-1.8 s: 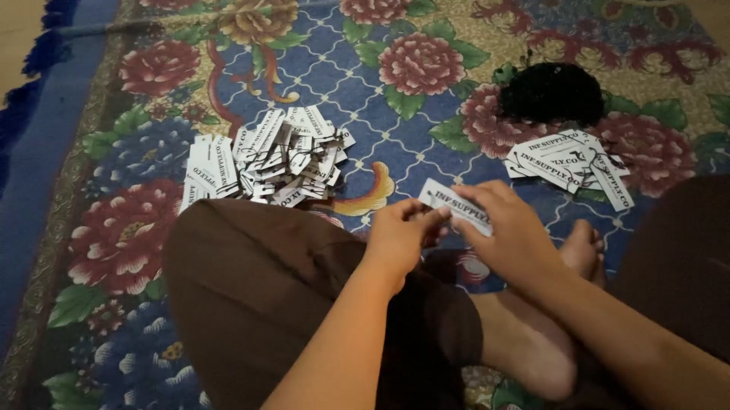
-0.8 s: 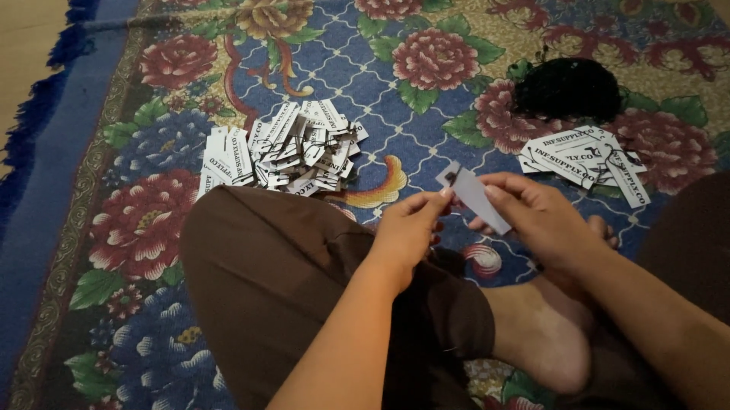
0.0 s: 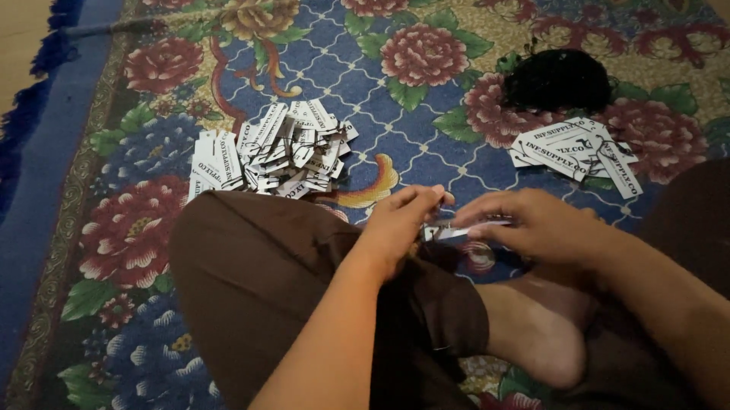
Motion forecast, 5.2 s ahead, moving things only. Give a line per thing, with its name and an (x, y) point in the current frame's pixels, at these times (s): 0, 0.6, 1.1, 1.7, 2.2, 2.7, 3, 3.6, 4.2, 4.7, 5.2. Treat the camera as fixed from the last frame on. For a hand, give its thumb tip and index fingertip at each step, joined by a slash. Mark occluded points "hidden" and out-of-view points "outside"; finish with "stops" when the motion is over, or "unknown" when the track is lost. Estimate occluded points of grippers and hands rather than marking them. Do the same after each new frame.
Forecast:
white printed tag with black string: (462, 230) (484, 168) (465, 206) (481, 181) (466, 183) (476, 247) (477, 218) (490, 164) (479, 167) (474, 228) (476, 177)
left hand: (437, 192)/(448, 206) (434, 190)/(446, 181) (437, 194)/(447, 194) (440, 192)/(449, 193) (428, 193)/(441, 188) (454, 228)/(457, 222) (453, 221)/(454, 212) (445, 196)/(457, 200) (448, 196)/(459, 203) (421, 219)/(445, 206) (437, 193)/(450, 199)
right hand: (480, 236)/(459, 229) (488, 186)/(482, 159) (492, 218)/(466, 200) (485, 193)/(479, 173) (486, 197)/(467, 173) (498, 254)/(465, 241) (496, 227)/(471, 208) (504, 186)/(493, 158) (501, 187)/(483, 155) (485, 237)/(461, 222) (485, 195)/(476, 165)

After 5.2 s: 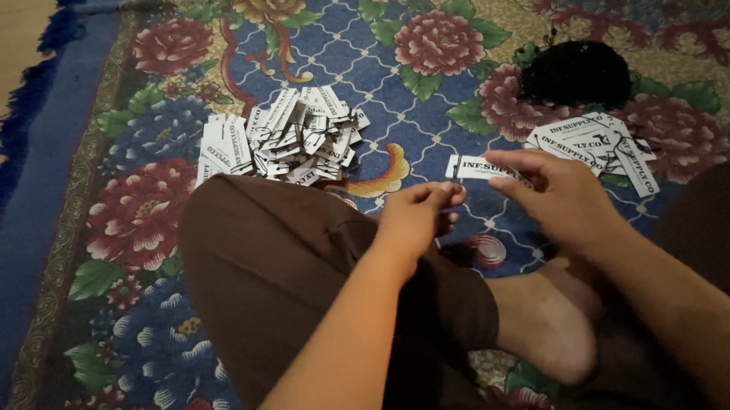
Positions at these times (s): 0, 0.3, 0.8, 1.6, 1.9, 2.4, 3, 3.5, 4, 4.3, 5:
white printed tag with black string: (488, 171) (480, 193) (487, 231) (294, 89) (253, 121) (255, 124) hidden hidden hidden hidden hidden
white printed tag with black string: (569, 151) (569, 151) (569, 151) (569, 151) (569, 151) (555, 153) (538, 157) (543, 161) (524, 170) (488, 172) (471, 183)
left hand: (447, 187)/(460, 193) (445, 205)/(455, 207) (451, 225)/(458, 229) (290, 118)/(284, 115) (249, 145)/(267, 138) (264, 124)/(247, 123) (295, 180)/(253, 161) (253, 183)/(243, 189) (364, 183)/(344, 185) (479, 196)/(440, 167) (444, 181)/(449, 182)
right hand: (497, 190)/(489, 159) (506, 207)/(481, 183) (506, 239)/(479, 228) (534, 174)/(535, 138) (597, 178)/(610, 148) (568, 178)/(591, 150) (554, 182)/(565, 157) (552, 183)/(564, 157) (538, 189)/(547, 158) (500, 188)/(507, 152) (498, 198)/(489, 167)

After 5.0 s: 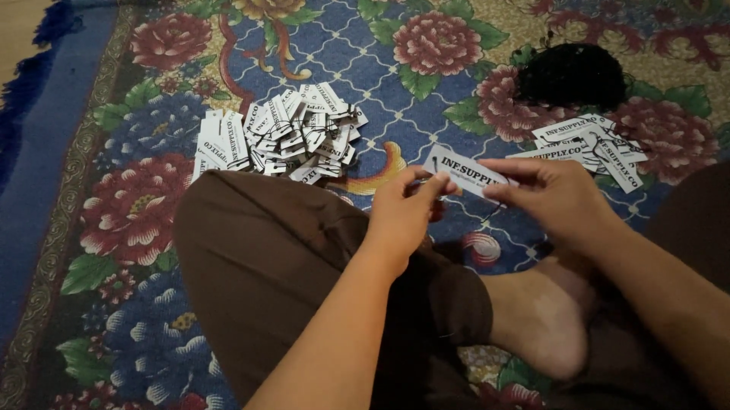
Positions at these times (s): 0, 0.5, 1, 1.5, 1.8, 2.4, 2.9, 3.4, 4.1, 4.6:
white printed tag with black string: (470, 177) (475, 191) (467, 204) (459, 187) (451, 204) (484, 174) (489, 221) (465, 155) (495, 259) (469, 151)
left hand: (441, 179)/(446, 179) (435, 187)/(447, 191) (453, 208)/(452, 208) (441, 198)/(441, 203) (429, 194)/(424, 194) (437, 179)/(451, 186) (451, 209)/(449, 212) (429, 179)/(423, 172) (464, 222)/(466, 210) (420, 177)/(428, 172)
right hand: (495, 197)/(485, 165) (509, 182)/(494, 170) (516, 170)/(501, 157) (460, 191)/(453, 175) (466, 204)/(458, 189) (444, 230)/(443, 222) (484, 186)/(481, 177) (461, 192)/(464, 180) (504, 186)/(493, 175) (462, 207)/(447, 196)

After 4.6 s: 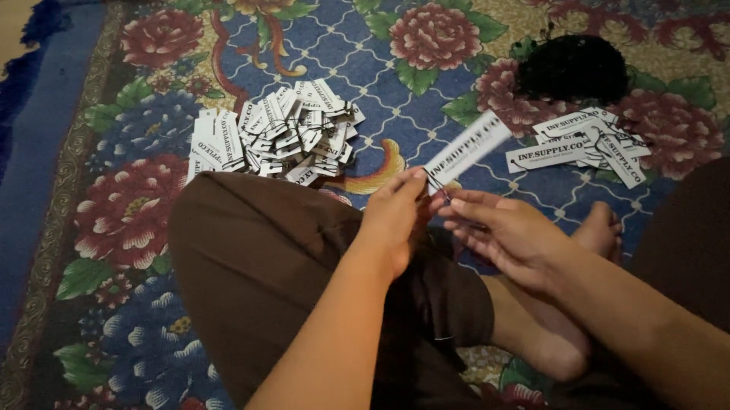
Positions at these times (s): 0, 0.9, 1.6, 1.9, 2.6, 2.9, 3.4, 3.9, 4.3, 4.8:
white printed tag with black string: (467, 150) (518, 215) (278, 107) (259, 118) hidden hidden hidden hidden hidden hidden
white printed tag with black string: (547, 154) (547, 154) (537, 162) (532, 166) (481, 166) (494, 174) (480, 225) (490, 192) (493, 230) (489, 188)
left hand: (419, 177)/(427, 171) (465, 223)/(458, 224) (264, 123)/(252, 124) (268, 134)/(255, 137) (458, 182)/(457, 175) (460, 195)/(466, 198) (449, 199)/(441, 203) (451, 199)/(460, 211) (452, 216)/(448, 231) (453, 198)/(460, 209)
right hand: (460, 206)/(446, 195) (507, 213)/(473, 189) (537, 173)/(539, 150) (535, 170)/(543, 170) (493, 166)/(489, 157) (509, 168)/(488, 163) (481, 222)/(482, 214) (502, 188)/(484, 179) (496, 227)/(485, 222) (501, 185)/(485, 175)

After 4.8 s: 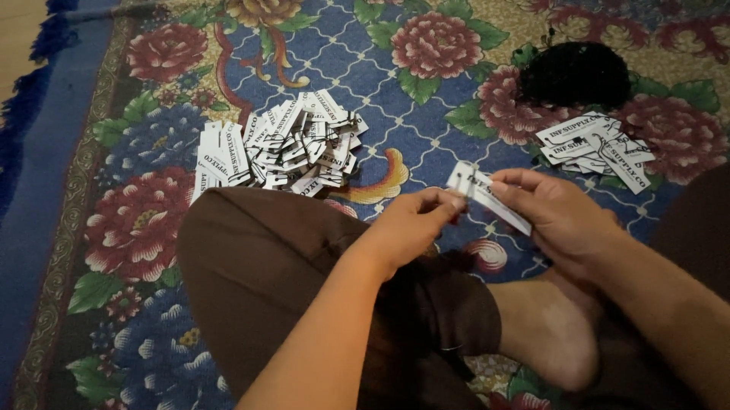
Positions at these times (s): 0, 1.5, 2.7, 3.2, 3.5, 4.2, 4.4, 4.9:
white printed tag with black string: (490, 196) (366, 122) (252, 130) hidden hidden hidden hidden hidden
white printed tag with black string: (570, 128) (570, 128) hidden (576, 140) (511, 104) (488, 173) (486, 187) (497, 247)
left hand: (455, 206)/(462, 216) (339, 146)/(336, 146) (265, 138)/(252, 141) (301, 125)/(283, 119) (442, 157)/(421, 133) (480, 185)/(477, 188) (472, 194)/(473, 199) (455, 230)/(458, 227)
right hand: (502, 192)/(487, 181) (532, 187)/(530, 172) (579, 150)/(557, 131) (549, 122)/(550, 114) (519, 94)/(518, 80) (484, 151)/(480, 140) (483, 166)/(482, 152) (474, 237)/(464, 237)

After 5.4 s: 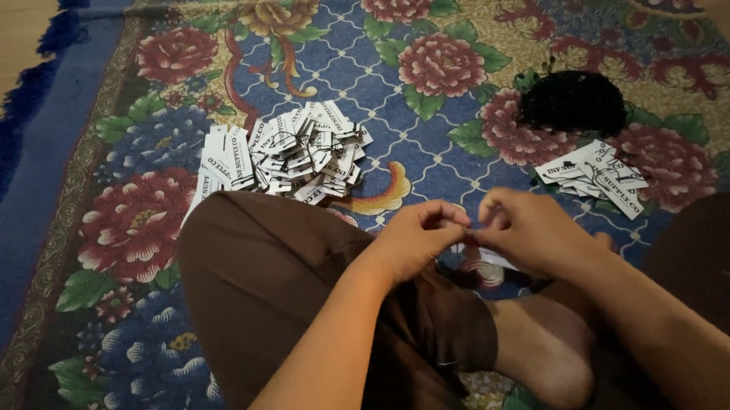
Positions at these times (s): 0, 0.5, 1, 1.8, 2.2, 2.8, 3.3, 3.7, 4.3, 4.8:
white printed tag with black string: (490, 255) (511, 212) (491, 259) (491, 243) (495, 255) (362, 110) (267, 120) (270, 122) hidden hidden
white printed tag with black string: (618, 194) (618, 194) (618, 194) (618, 194) (618, 194) (594, 188) (582, 185) (587, 173) (472, 190) (503, 180)
left hand: (463, 233)/(467, 222) (465, 218)/(469, 208) (462, 218)/(467, 210) (457, 224)/(459, 219) (463, 237)/(464, 234) (342, 133)/(333, 125) (276, 150)/(274, 146) (274, 135)/(255, 134) (481, 201)/(458, 184) (453, 195)/(462, 193)
right hand: (475, 246)/(485, 227) (505, 182)/(506, 175) (474, 249)/(478, 233) (481, 239)/(468, 234) (481, 250)/(482, 245) (572, 193)/(586, 165) (580, 203)/(593, 188) (579, 191)/(602, 174) (476, 208)/(476, 176) (498, 202)/(510, 171)

